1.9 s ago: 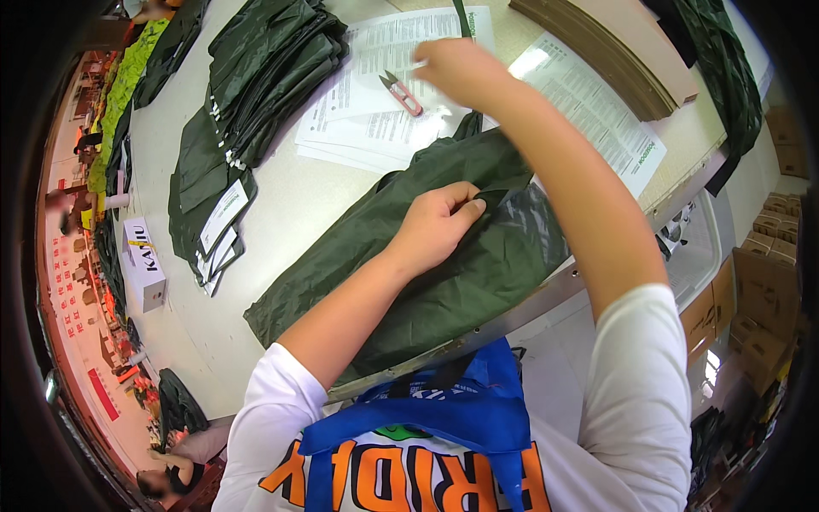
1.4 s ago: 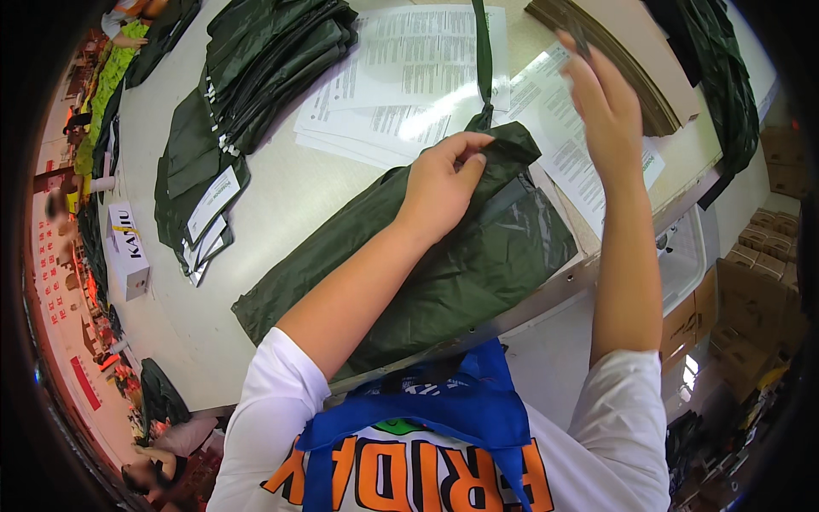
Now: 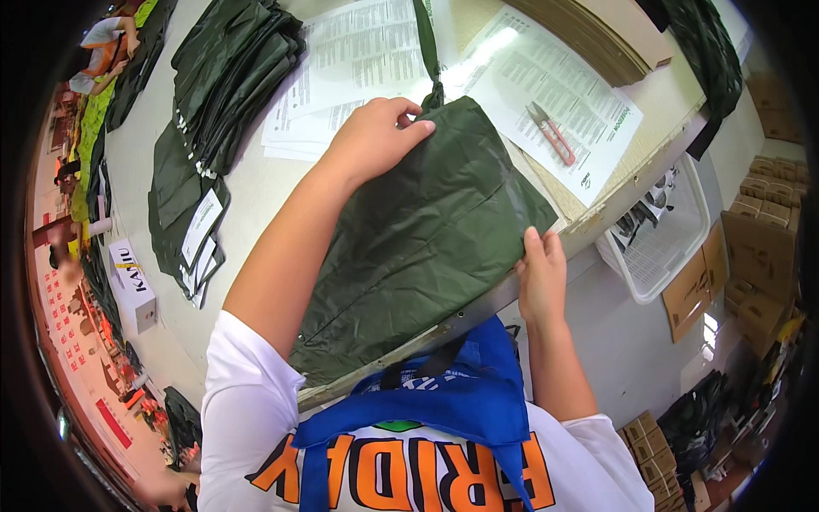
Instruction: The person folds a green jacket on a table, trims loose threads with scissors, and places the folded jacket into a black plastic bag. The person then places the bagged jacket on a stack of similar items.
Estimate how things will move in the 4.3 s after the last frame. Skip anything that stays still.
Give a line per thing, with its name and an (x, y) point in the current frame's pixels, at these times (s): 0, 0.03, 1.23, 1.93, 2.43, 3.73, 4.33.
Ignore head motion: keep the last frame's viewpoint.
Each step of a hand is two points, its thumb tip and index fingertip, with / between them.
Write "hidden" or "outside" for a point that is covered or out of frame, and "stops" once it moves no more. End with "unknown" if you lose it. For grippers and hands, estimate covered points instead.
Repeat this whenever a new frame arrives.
dark green jacket: (416, 243) (416, 244) (368, 266) (363, 276) (320, 307) (420, 226) (320, 258)
left hand: (426, 129)/(410, 114) (430, 129)/(413, 115) (362, 181)/(376, 161) (333, 202)/(314, 161) (285, 348)/(267, 335) (357, 273)/(351, 244) (283, 345)/(331, 281)
right hand: (532, 230)/(532, 219) (532, 226)/(531, 213) (473, 258)/(478, 246) (418, 202)/(419, 155) (365, 245)/(361, 185) (547, 220)/(539, 201) (381, 274)/(395, 250)

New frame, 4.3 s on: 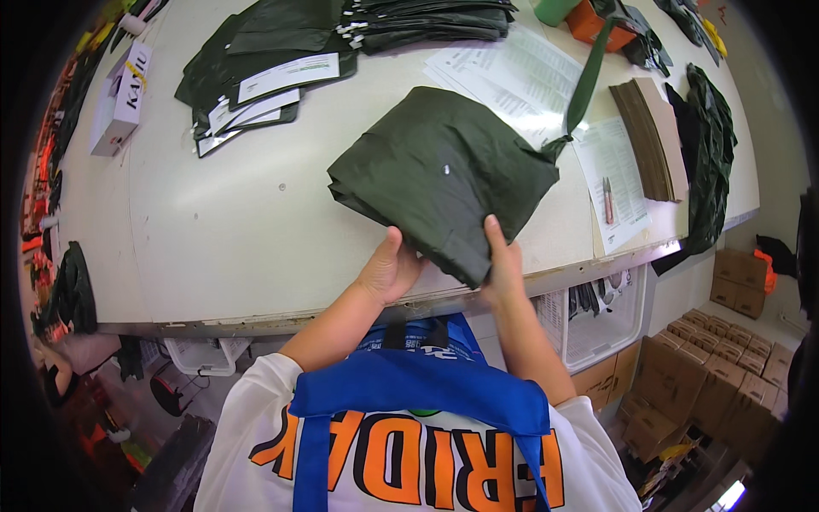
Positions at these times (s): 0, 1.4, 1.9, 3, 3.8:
dark green jacket: (444, 177) (381, 228) (359, 230) (370, 216) (344, 210)
left hand: (378, 228)/(427, 202) (365, 263)/(372, 251) (389, 261)/(402, 257) (304, 273)/(321, 245) (360, 257)/(378, 235)
right hand: (490, 218)/(484, 211) (426, 238)/(425, 203) (388, 309)/(391, 232) (400, 242)/(391, 190) (372, 284)/(395, 196)

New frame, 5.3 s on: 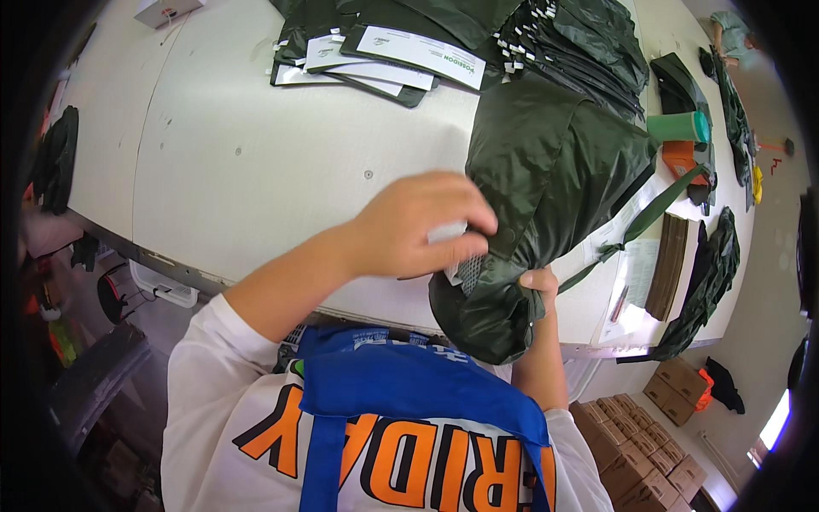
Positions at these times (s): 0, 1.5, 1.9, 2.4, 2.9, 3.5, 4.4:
dark green jacket: (531, 205) (543, 251) (549, 260) (563, 269) (479, 288) (467, 284) (459, 315)
plain dark green pouch: (596, 35) outside (594, 58) stops
dark green bag with white label: (425, 28) (425, 28) (428, 25) (400, 128) (389, 182) (387, 187) (442, 192)
left hand: (471, 234)/(477, 216) (581, 56)/(589, 37) (391, 32)/(370, 1) (354, 183)/(332, 148) (370, 266)/(379, 249) (380, 286)/(401, 274) (411, 316)/(420, 305)
right hand: (529, 279)/(500, 219) (536, 314)/(526, 263) (540, 318)/(531, 271) (548, 331)/(544, 272) (503, 348)/(520, 280) (483, 322)/(510, 257) (465, 316)/(509, 257)

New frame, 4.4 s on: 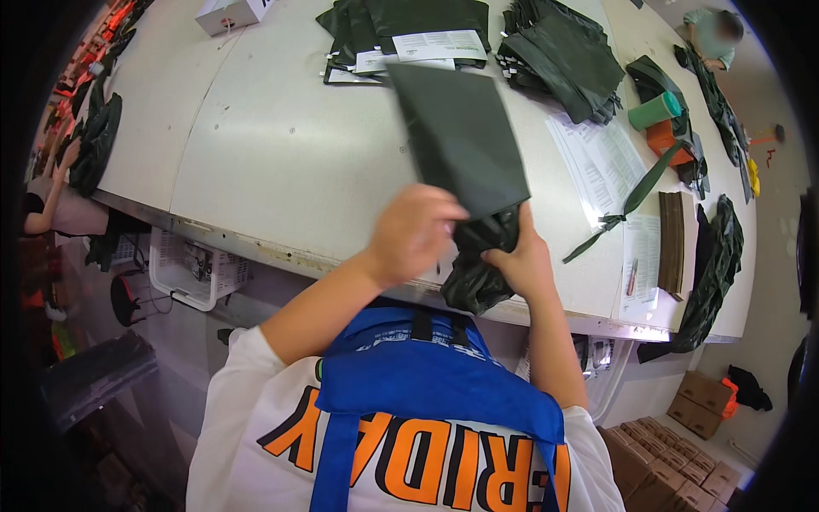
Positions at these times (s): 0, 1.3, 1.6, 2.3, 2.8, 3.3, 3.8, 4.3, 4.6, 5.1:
dark green jacket: (482, 256) (489, 213) (487, 237) (495, 247) (448, 241) (451, 245) (447, 257) (443, 262) (450, 275) (439, 277)
dark green bag with white label: (461, 141) (507, 131) (497, 152) (501, 150) (451, 153) (454, 157) (437, 169) (438, 171) (455, 184) (437, 188)
left hand: (442, 229)/(451, 203) (445, 237)/(453, 216) (430, 232)/(435, 196) (441, 267)/(452, 244) (439, 221)/(437, 200) (423, 243)/(433, 211) (435, 252)/(441, 234) (413, 265)/(414, 235) (422, 273)/(422, 244) (419, 279)/(426, 259)
right hand: (488, 254)/(519, 201) (522, 181)/(510, 179) (522, 206)/(514, 205) (505, 211)/(513, 191) (469, 206)/(472, 207) (473, 208)/(474, 200) (417, 201)/(421, 178) (434, 201)/(437, 172) (440, 207)/(449, 180) (423, 197)/(432, 170)

